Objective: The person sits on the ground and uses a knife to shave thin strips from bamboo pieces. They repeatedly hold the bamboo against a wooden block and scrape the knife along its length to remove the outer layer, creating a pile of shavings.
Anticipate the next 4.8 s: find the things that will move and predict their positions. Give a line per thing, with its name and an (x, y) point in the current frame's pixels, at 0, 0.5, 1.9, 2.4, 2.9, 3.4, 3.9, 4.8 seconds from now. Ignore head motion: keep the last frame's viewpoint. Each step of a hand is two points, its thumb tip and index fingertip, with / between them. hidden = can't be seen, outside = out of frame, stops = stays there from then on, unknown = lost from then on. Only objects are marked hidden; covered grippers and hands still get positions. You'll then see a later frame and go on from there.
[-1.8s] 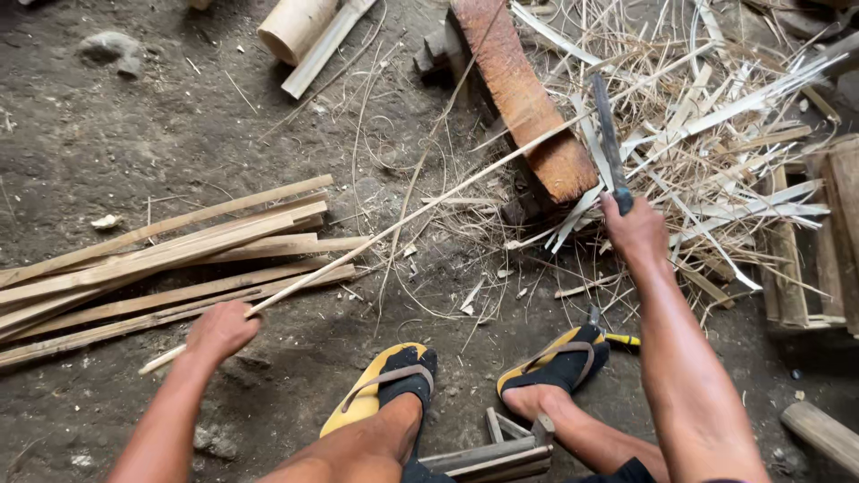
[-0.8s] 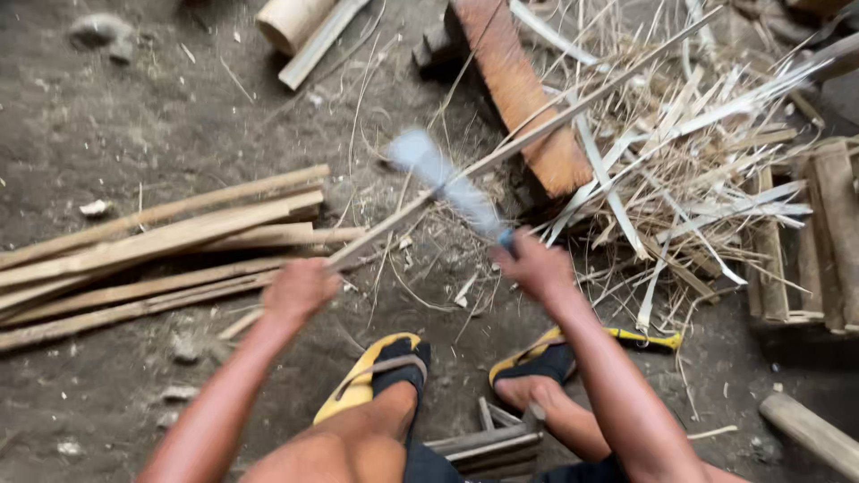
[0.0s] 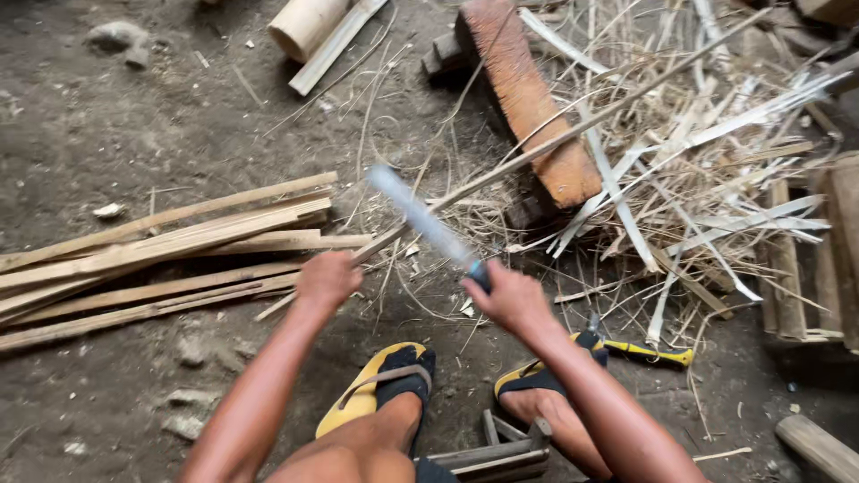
long knife with dark handle: (431, 229) (453, 201) (566, 154) (479, 207) (421, 250) (461, 220) (426, 247) (484, 224)
long thin bamboo strip: (510, 165) (481, 174) (451, 195) (422, 224) (349, 266) (321, 266) (333, 265) (308, 272)
left hand: (353, 275)/(342, 275) (353, 260)/(347, 269) (307, 295)/(283, 269) (432, 224)/(428, 215) (381, 265)/(372, 262) (332, 276)/(310, 275) (366, 238)/(353, 254) (301, 284)/(289, 281)
right hand: (469, 282)/(495, 276) (477, 277)/(503, 268) (576, 212)/(601, 217) (503, 260)/(523, 259) (480, 285)/(503, 272) (509, 272)/(528, 256) (477, 290)/(503, 282) (538, 266)/(558, 256)

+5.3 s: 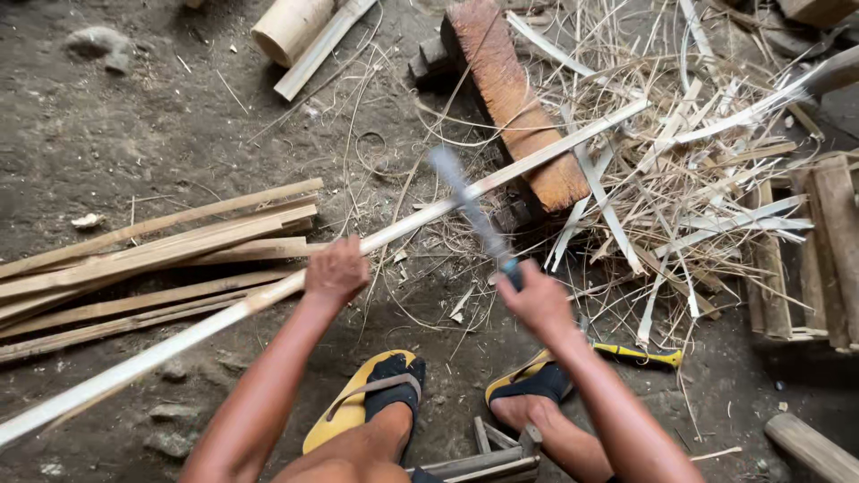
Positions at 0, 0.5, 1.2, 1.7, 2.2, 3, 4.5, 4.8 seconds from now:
long knife with dark handle: (475, 215) (413, 265) (429, 240) (467, 216) (579, 164) (597, 195) (489, 304) (455, 292)
long thin bamboo strip: (309, 276) (301, 286) (333, 284) (339, 286) (299, 307) (297, 309) (382, 121) (339, 218)
left hand: (353, 256)/(348, 256) (318, 285)/(310, 283) (358, 280)/(351, 290) (348, 291)/(340, 295) (291, 326)/(290, 328) (255, 352)/(253, 357) (432, 50)/(443, 64) (440, 215)/(451, 225)
right hand: (497, 281)/(518, 282) (480, 295)/(501, 283) (476, 296)/(499, 288) (486, 283)/(511, 276) (577, 221)/(593, 238) (588, 263)/(606, 266) (477, 368)/(496, 343) (466, 413)/(484, 385)

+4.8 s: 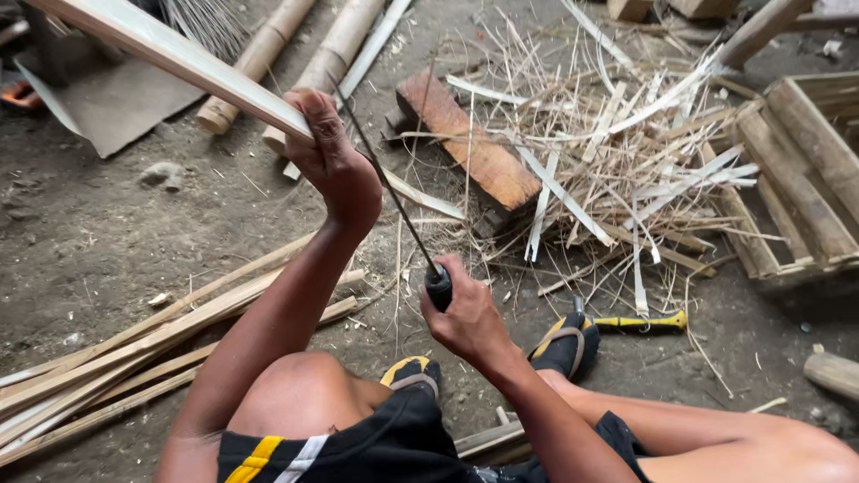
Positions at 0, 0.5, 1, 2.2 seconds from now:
long knife with dark handle: (399, 208) (439, 229) (458, 232) (450, 219)
long thin bamboo strip: (275, 111) (288, 119) (285, 132) (288, 143)
left hand: (311, 100)/(332, 117) (325, 110)/(340, 126) (301, 99)/(326, 126) (314, 107)/(327, 138)
right hand: (430, 291)/(442, 274) (441, 279)/(451, 265) (463, 269)/(471, 253) (455, 271)/(463, 258)

